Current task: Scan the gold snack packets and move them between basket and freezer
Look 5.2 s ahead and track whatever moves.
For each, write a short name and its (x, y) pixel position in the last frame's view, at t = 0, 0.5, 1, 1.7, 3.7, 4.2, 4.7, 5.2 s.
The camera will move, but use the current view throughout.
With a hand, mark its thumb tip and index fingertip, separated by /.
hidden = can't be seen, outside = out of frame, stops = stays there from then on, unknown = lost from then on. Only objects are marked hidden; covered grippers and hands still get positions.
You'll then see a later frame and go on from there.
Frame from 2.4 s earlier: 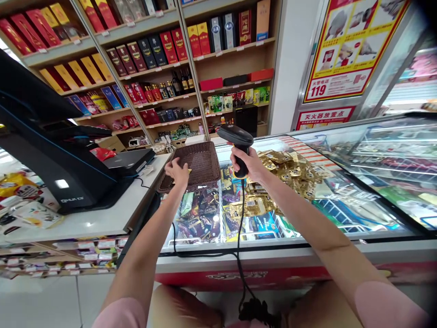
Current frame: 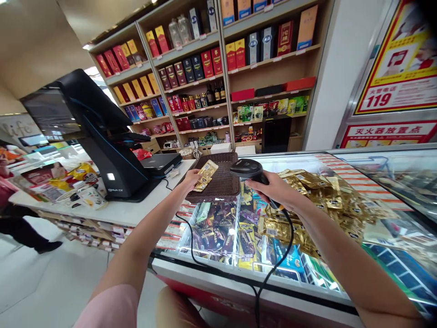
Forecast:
black barcode scanner: (253, 175) (285, 159) (303, 157) (282, 161) (282, 161) (302, 151) (304, 151) (280, 163)
gold snack packet: hidden hidden (271, 187) (238, 169) hidden (209, 173) stops
gold snack packet: hidden hidden hidden hidden hidden hidden (286, 175) (245, 178)
left hand: (204, 168)/(205, 168) (241, 172)/(241, 170) (280, 198)/(267, 190) (238, 177)/(236, 171) unknown
right hand: (244, 183)/(250, 185) (279, 175)/(284, 172) (296, 170)/(302, 168) (278, 173)/(282, 174) (278, 177)/(283, 175) (295, 163)/(301, 167) (296, 165)/(303, 168) (275, 173)/(287, 179)

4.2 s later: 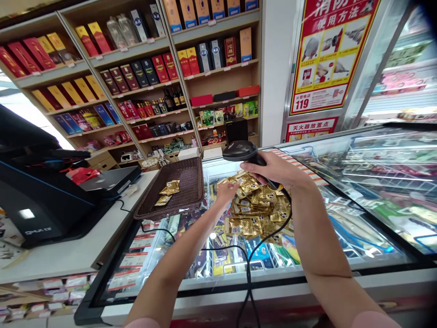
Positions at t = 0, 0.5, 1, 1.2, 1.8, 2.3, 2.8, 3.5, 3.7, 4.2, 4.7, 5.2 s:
black barcode scanner: (245, 155) (246, 156) (229, 168) (225, 173) (225, 175) (225, 174) (231, 169) (233, 168) (233, 168) (224, 174) (218, 183) (219, 183)
gold snack packet: hidden (238, 179) (200, 188) (196, 190) (197, 189) (198, 190) (168, 189) (162, 199) (162, 199) hidden hidden hidden
gold snack packet: hidden hidden hidden hidden hidden hidden hidden (237, 224) (230, 218) (188, 185) (185, 183) (185, 182)
left hand: (241, 183)/(238, 188) (239, 186)/(233, 189) (200, 192)/(194, 194) (196, 193)/(190, 196) (197, 192)/(192, 195) (198, 193)/(193, 196) (168, 186)/(166, 189) (237, 229)/(228, 223) (220, 215)/(216, 213) (182, 189)/(179, 190) stops
right hand: (240, 167)/(248, 169) (241, 169)/(250, 170) (225, 179)/(239, 182) (222, 185)/(234, 185) (224, 191)/(234, 188) (224, 188)/(234, 187) (228, 181)/(242, 184) (231, 179)/(242, 181) (230, 180)/(242, 181) (223, 189)/(232, 186) (217, 200)/(227, 196) (219, 200)/(228, 196)

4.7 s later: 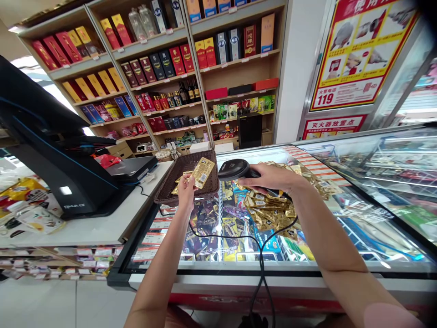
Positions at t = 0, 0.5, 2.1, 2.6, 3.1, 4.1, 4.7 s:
black barcode scanner: (239, 171) (240, 171) (284, 139) (277, 142) (263, 147) (240, 159) (239, 160)
gold snack packet: (202, 171) (203, 171) (179, 182) stops
gold snack packet: hidden hidden hidden (263, 168) (234, 156) (212, 149) (212, 150)
left hand: (196, 177)/(192, 177) (196, 176)/(193, 177) (268, 162)/(262, 159) (259, 167)/(256, 167) (226, 159)/(222, 160) (206, 156)/(203, 158) (206, 157)/(204, 158)
right hand: (239, 187)/(246, 185) (240, 187)/(247, 185) (277, 150)/(286, 157) (270, 152)/(278, 158) (258, 159)/(265, 162) (234, 167)/(243, 173) (232, 170)/(241, 174)

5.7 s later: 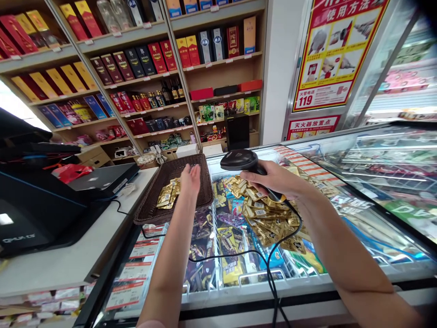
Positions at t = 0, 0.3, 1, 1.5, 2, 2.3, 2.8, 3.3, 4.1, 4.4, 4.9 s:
black barcode scanner: (244, 164) (257, 155) (266, 149) (265, 151) (249, 159) (252, 159) (243, 165) (242, 166) (242, 165) (250, 159) (274, 146)
gold snack packet: hidden hidden (237, 186) (237, 186) (212, 159) (210, 159) (208, 158) (208, 158) (176, 184) (182, 184) (182, 184)
left hand: (191, 163)/(193, 162) (247, 188)/(240, 183) (240, 193)/(235, 189) (235, 189)/(233, 182) (202, 161)/(203, 161) (200, 161)/(201, 160) (201, 162)/(203, 159) (200, 162)/(202, 159) (174, 160)/(177, 159) (220, 167)/(222, 167) (252, 193)/(245, 188)
right hand: (239, 179)/(250, 181) (251, 169)/(262, 174) (262, 164)/(270, 169) (259, 166)/(268, 171) (243, 169)/(251, 174) (243, 158)/(248, 167) (234, 164)/(240, 175) (232, 168)/(242, 179) (234, 168)/(241, 176) (243, 159)/(248, 168) (268, 141)/(270, 154)

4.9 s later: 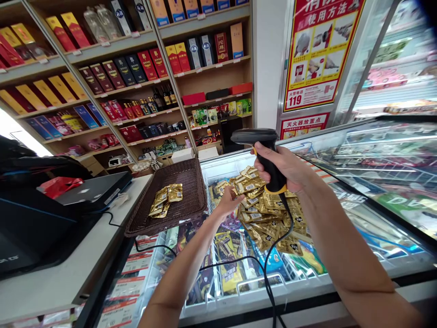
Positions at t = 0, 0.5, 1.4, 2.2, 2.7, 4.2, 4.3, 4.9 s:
black barcode scanner: (262, 149) (260, 149) (240, 162) (229, 171) (231, 171) (231, 169) (236, 165) (255, 152)
gold snack packet: (246, 186) (248, 188) (198, 158) (202, 159) (203, 159) (171, 193) stops
left hand: (246, 196)/(240, 191) (244, 192)/(238, 187) (189, 166)/(189, 162) (192, 166)/(193, 162) (192, 166)/(193, 163) unknown
right hand: (254, 144)/(259, 157) (251, 146)/(256, 157) (233, 168)/(243, 178) (223, 185)/(235, 188) (223, 183)/(235, 187) (227, 181)/(240, 187) (231, 178)/(243, 183) (249, 162)/(258, 169)

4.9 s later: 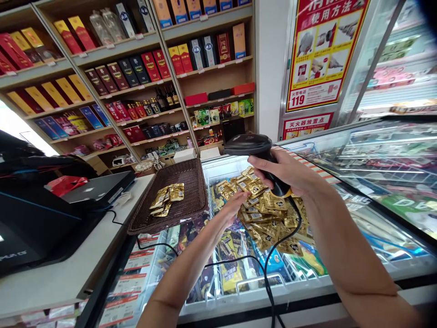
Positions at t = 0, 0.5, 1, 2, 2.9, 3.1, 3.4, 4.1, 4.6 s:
black barcode scanner: (254, 152) (254, 152) (253, 152) (245, 157) (237, 166) (236, 166) (236, 166) (236, 166) (244, 158)
gold snack packet: hidden hidden (245, 198) (206, 165) (198, 157) (197, 156) (196, 160) (154, 216) (154, 216)
left hand: (251, 193)/(252, 194) (246, 191)/(249, 192) (250, 201)/(243, 194) (199, 169)/(195, 169) (189, 165)/(185, 165) (189, 165)/(186, 164) (187, 166)/(184, 165) (151, 195)/(148, 196) (248, 202)/(247, 201)
right hand: (249, 162)/(258, 169) (246, 163)/(255, 170) (245, 165)/(255, 171) (239, 171)/(247, 173) (232, 180)/(245, 184) (231, 181)/(244, 184) (231, 181)/(244, 185) (230, 180)/(242, 184) (238, 172)/(249, 175)

